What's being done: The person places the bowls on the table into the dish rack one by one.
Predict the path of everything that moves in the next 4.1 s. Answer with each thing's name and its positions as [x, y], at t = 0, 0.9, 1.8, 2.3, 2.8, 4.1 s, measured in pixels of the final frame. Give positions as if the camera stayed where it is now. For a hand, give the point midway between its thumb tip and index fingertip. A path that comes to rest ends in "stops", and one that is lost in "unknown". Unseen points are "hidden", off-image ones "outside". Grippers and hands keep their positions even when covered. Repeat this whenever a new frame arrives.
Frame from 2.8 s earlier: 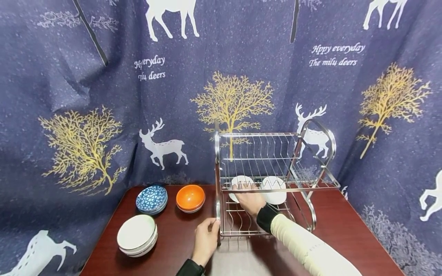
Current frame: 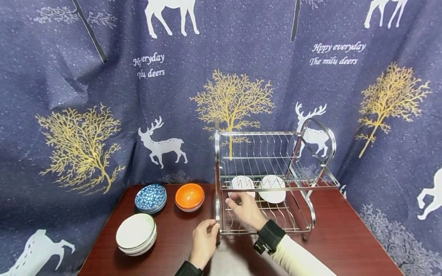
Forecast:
left hand: [217, 225] [209, 229] [176, 227] [146, 224] [122, 227] [117, 230]
right hand: [227, 200] [215, 215] stops

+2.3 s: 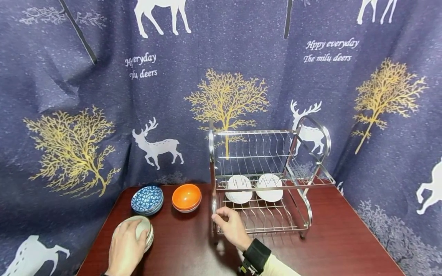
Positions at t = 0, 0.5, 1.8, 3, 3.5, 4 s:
green-rimmed white bowl: [140, 228] [140, 228] [134, 234] [128, 233] [131, 229] [144, 225]
left hand: [142, 226] [117, 230] [112, 233] [112, 227] [113, 221] [125, 217]

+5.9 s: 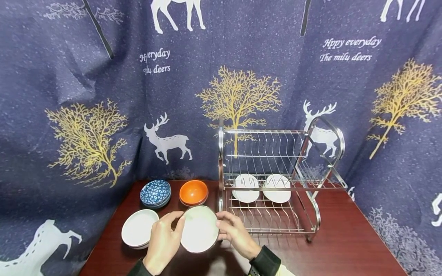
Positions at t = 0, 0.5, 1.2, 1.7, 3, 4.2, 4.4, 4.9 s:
green-rimmed white bowl: [199, 229] [207, 228] [239, 214] [256, 208] [295, 204] [262, 206] [256, 207] [245, 208]
left hand: [183, 216] [192, 216] [212, 218] [220, 218] stops
right hand: [214, 222] [220, 221] [252, 208] [270, 204] [295, 201] [263, 205] [257, 205] [246, 208]

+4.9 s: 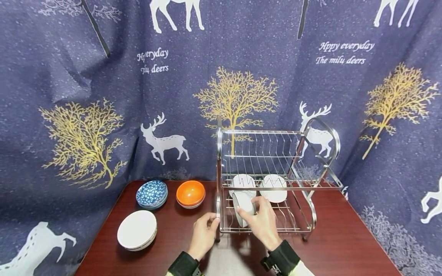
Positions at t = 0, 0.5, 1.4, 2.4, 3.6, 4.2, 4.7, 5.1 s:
left hand: [218, 220] [218, 220] [218, 220] [217, 222] [207, 227] [170, 218] [142, 217] [124, 223]
right hand: [244, 208] [239, 209] [239, 208] [233, 202] [218, 207] [218, 207] [217, 208] [217, 212]

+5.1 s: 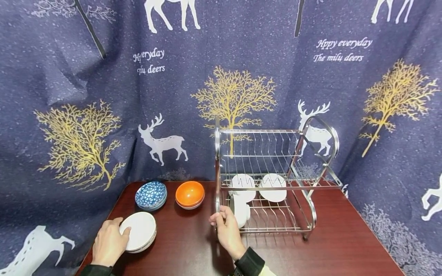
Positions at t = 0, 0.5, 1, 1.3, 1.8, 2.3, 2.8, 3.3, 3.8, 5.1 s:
plain white bowl: [139, 231] [138, 231] [137, 230] [138, 229] [154, 224] [179, 227] [192, 231] [198, 232] [215, 223] [264, 197]
left hand: [123, 225] [119, 232] [117, 225] [118, 223] [135, 218] [162, 219] [175, 221] [182, 221] [192, 216] [217, 222]
right hand: [216, 213] [215, 214] [215, 214] [215, 214] [213, 214] [210, 211] [209, 220] [212, 226] [229, 218] [271, 201]

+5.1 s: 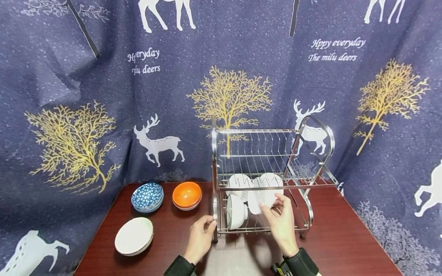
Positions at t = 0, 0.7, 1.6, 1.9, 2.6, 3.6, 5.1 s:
plain white bowl: [261, 196] [251, 208] [247, 210] stops
left hand: [215, 223] [215, 224] [215, 224] [215, 224] [215, 224] [213, 227] [131, 236]
right hand: [268, 201] [251, 210] [246, 213] [246, 213] [248, 207] [223, 208] [214, 210]

